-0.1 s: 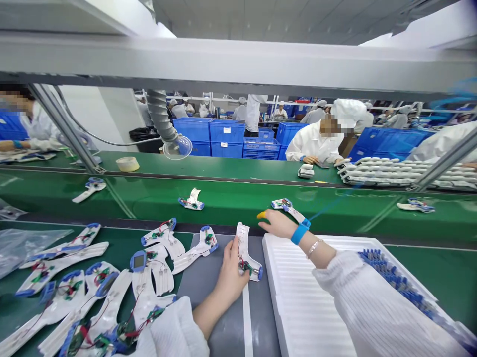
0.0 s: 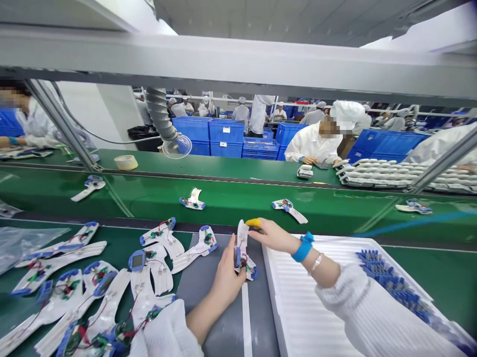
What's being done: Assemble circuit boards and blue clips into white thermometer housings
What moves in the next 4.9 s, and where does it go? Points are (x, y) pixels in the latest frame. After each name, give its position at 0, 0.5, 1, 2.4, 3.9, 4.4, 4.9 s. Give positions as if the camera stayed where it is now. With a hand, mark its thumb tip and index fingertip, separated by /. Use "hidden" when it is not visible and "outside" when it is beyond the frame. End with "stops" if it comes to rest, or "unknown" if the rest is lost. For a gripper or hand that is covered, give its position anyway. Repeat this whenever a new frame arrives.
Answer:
white thermometer housing with circuit board: (243, 253) (235, 296) (230, 335) (243, 312) (245, 319) (237, 305) (232, 304)
small blue plastic clip: hidden hidden hidden hidden (273, 332) (264, 304) (255, 300)
left hand: (243, 268)/(234, 235) (235, 303)/(238, 259) (229, 333)/(239, 269) (243, 307)/(234, 264) (263, 321)/(239, 260) (253, 298)/(231, 255) (251, 300)/(232, 258)
right hand: (250, 232)/(249, 227) (262, 267)/(256, 272) (284, 288)/(276, 299) (299, 282)/(285, 272) (269, 311)/(265, 312) (266, 311)/(259, 289) (260, 308)/(256, 293)

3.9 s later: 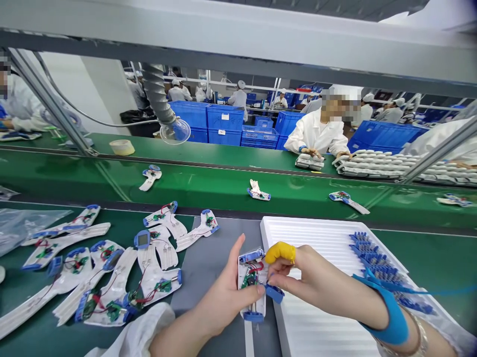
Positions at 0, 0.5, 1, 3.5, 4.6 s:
white thermometer housing with circuit board: (253, 280) (249, 269) (245, 270) (334, 204) (334, 204)
white thermometer housing with circuit board: (258, 192) (258, 192) (258, 192) outside outside
small blue plastic clip: (274, 293) (265, 273) (257, 270) hidden hidden
left hand: (265, 284)/(242, 239) (257, 266)/(235, 233) (254, 268)/(235, 236) outside/(257, 305) outside/(262, 314)
right hand: (270, 277)/(268, 278) (267, 279)/(261, 260) (262, 276)/(258, 265) unknown

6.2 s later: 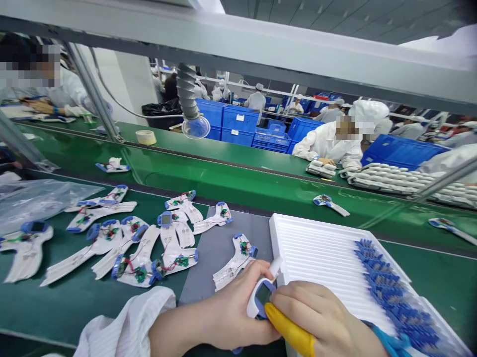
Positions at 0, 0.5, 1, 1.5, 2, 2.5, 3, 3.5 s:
white thermometer housing with circuit board: (264, 293) (244, 276) (246, 260) (251, 264) (247, 254) (247, 256) (245, 255) (240, 246)
small blue plastic clip: hidden hidden hidden (268, 276) (259, 260) (259, 261) (254, 258) (251, 253)
left hand: (277, 345)/(275, 287) (241, 250)/(240, 251) (243, 249)/(236, 243) (261, 280)/(249, 239) (257, 255)/(242, 233) (257, 261)/(243, 235) (259, 261)/(243, 236) (252, 250)/(236, 230)

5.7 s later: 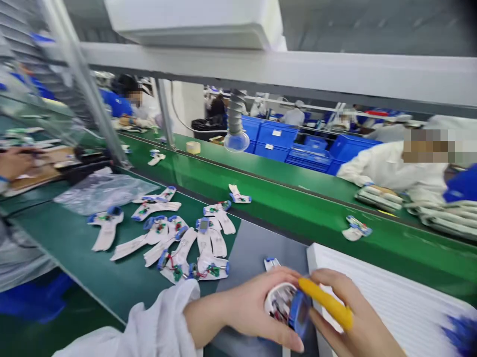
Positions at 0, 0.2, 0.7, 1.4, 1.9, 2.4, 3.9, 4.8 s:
white thermometer housing with circuit board: (285, 307) (290, 295) (290, 300) (291, 294) (293, 301) (298, 311) (250, 273) (261, 285)
left hand: outside/(308, 293) (309, 345)/(304, 285) (310, 353)/(305, 294) (294, 324)/(301, 292) outside/(302, 288) (308, 344)/(307, 300) (261, 257)/(249, 247) (258, 260)/(259, 258)
right hand: (313, 314)/(307, 288) (310, 311)/(307, 312) (308, 309)/(312, 322) (315, 319)/(319, 329) (315, 315)/(305, 307) (305, 322)/(298, 314) (305, 315)/(326, 345) (424, 304)/(434, 307)

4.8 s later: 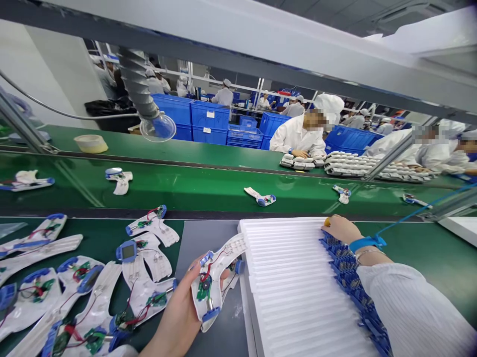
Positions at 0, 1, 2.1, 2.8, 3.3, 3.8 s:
white thermometer housing with circuit board: (212, 281) (219, 300) (214, 303) (214, 300) (241, 179) (321, 205)
white thermometer housing with circuit board: (261, 197) (261, 197) (261, 197) (261, 197) (300, 189) (291, 181)
white thermometer housing with circuit board: (120, 179) (120, 179) (120, 179) (120, 179) (120, 179) (195, 172)
small blue plastic clip: hidden (241, 308) (240, 282) (234, 279) hidden hidden
left hand: (201, 262)/(206, 254) (234, 299)/(217, 254) (231, 292)/(216, 257) (235, 284)/(220, 258) (234, 190)/(230, 185) (211, 182)/(203, 172)
right hand: (321, 225)/(325, 224) (238, 292)/(246, 306) (248, 284)/(237, 274) (243, 288)/(239, 279) (294, 191)/(295, 187) (287, 184)/(286, 182)

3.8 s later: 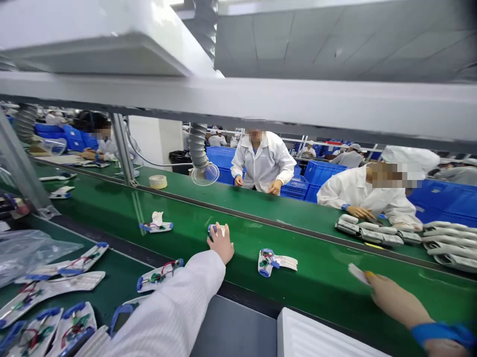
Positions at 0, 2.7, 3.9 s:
white thermometer housing with circuit board: (217, 232) outside outside
white ribbed tray of blue clips: (328, 339) outside outside
left hand: (236, 240)/(230, 225) outside outside

